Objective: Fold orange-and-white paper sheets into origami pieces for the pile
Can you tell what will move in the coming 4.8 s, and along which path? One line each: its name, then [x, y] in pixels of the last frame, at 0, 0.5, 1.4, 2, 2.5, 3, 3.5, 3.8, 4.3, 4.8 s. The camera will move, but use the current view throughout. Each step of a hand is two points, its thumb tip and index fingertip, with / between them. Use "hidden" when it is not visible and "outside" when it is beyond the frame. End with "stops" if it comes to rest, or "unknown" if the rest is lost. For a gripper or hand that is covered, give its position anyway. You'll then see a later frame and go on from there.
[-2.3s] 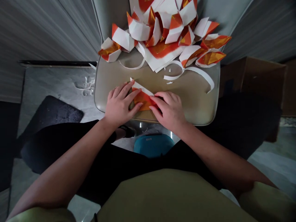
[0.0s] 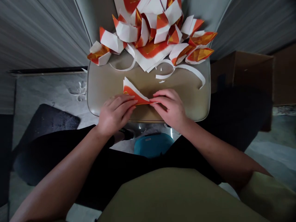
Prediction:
orange-and-white folded paper sheet: [136, 96] [134, 96] [137, 100] [146, 103] [144, 105] [141, 104] [140, 102] [139, 101] [138, 99] [137, 99]
left hand: [133, 107]/[137, 102] [135, 109]/[139, 105] [132, 110]/[137, 109] [137, 116]/[142, 100] [137, 104]/[136, 102] [136, 105]/[134, 105] [135, 104]/[132, 105] [134, 102]/[131, 104] [134, 101]/[130, 102] [133, 100]/[129, 101]
right hand: [152, 101]/[149, 102] [152, 102]/[148, 101] [160, 95]/[153, 106] [151, 107]/[154, 110] [149, 109]/[152, 114] [147, 115]/[152, 118] [147, 114]/[158, 122] [147, 114]/[155, 122] [147, 116]/[150, 124] [147, 119]/[152, 126]

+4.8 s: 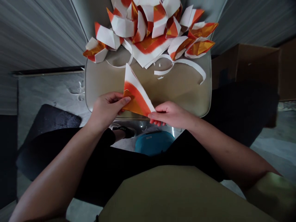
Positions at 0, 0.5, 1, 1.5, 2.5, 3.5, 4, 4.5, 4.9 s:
orange-and-white folded paper sheet: [135, 96] [132, 93] [134, 95] [134, 94] [140, 100] [139, 100] [126, 98] [129, 93] [129, 92]
left hand: [131, 97]/[127, 99] [127, 95]/[124, 98] [129, 97]/[126, 99] [130, 96]/[124, 98] [136, 102]/[132, 103] [137, 115]/[134, 117] [123, 112]/[118, 114] [123, 111]/[117, 116] [122, 108]/[117, 115]
right hand: [145, 116]/[151, 124] [147, 106]/[148, 119] [145, 115]/[147, 120] [147, 111]/[150, 118] [144, 114]/[147, 116] [145, 114]/[148, 117] [146, 114]/[154, 121] [148, 108]/[150, 116] [148, 107]/[150, 115]

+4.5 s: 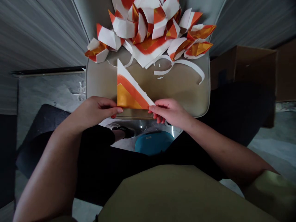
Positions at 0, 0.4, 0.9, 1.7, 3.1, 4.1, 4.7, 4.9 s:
orange-and-white folded paper sheet: [130, 92] [130, 92] [133, 93] [138, 95] stops
left hand: [123, 110]/[118, 115] [122, 107]/[118, 114] [125, 103]/[117, 113] [129, 103]/[131, 102] [136, 109]/[138, 108] [129, 102]/[121, 113] [126, 103]/[122, 108] [127, 103]/[122, 108]
right hand: [148, 107]/[150, 115] [148, 106]/[150, 114] [147, 106]/[149, 114] [161, 95]/[156, 80] [153, 110]/[152, 105] [152, 103]/[153, 105] [152, 100]/[153, 103] [153, 100]/[152, 102]

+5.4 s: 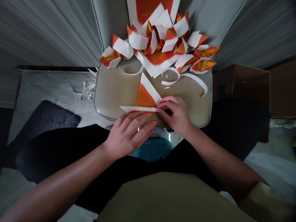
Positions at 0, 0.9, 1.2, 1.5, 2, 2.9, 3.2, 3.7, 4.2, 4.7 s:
left hand: [147, 130]/[153, 122] [149, 130]/[146, 110] [148, 129]/[146, 110] [149, 129]/[146, 110] [149, 128]/[147, 110] [148, 127]/[147, 109] [148, 126]/[146, 109] stops
right hand: [157, 108]/[158, 110] [158, 107]/[158, 109] [159, 107]/[158, 109] [153, 118]/[154, 103] [154, 121]/[155, 105] [157, 121]/[159, 104] [153, 120]/[152, 106] [152, 118]/[152, 104] [153, 117]/[154, 102] [159, 115]/[166, 100]

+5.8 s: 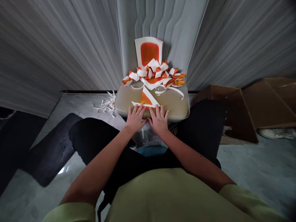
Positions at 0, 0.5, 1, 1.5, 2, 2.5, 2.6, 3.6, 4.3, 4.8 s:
left hand: [146, 118]/[145, 107] [140, 107]/[139, 101] [139, 107]/[136, 100] [139, 107]/[136, 100] [136, 107]/[136, 99] [136, 102]/[135, 100] [140, 106]/[138, 104] [144, 110]/[141, 104] [142, 107]/[142, 104] [143, 110]/[141, 106]
right hand: [148, 118]/[150, 107] [147, 118]/[150, 107] [147, 118]/[149, 107] [148, 120]/[150, 107] [155, 102]/[153, 102] [151, 102]/[151, 101] [151, 102]/[151, 101] [152, 106]/[149, 104] [154, 105]/[148, 102] [153, 103]/[151, 104]

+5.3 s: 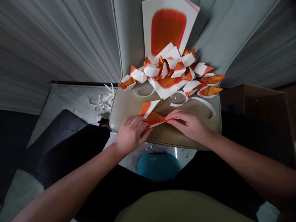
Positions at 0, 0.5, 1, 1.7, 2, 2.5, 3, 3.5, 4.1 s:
orange-and-white folded paper sheet: [152, 116] [151, 116] [153, 115] [154, 111] [154, 111] [153, 109] [151, 111] stops
left hand: [150, 128]/[148, 127] [151, 130]/[150, 126] [150, 126]/[148, 126] [150, 122]/[150, 121] [149, 120]/[150, 120] [150, 120]/[150, 115] [146, 119]/[147, 116] [144, 127]/[147, 118] [141, 130]/[147, 122]
right hand: [167, 121]/[165, 121] [164, 119]/[160, 119] [164, 120]/[160, 121] [160, 116]/[159, 112] [165, 120]/[166, 112] [156, 131]/[153, 120] stops

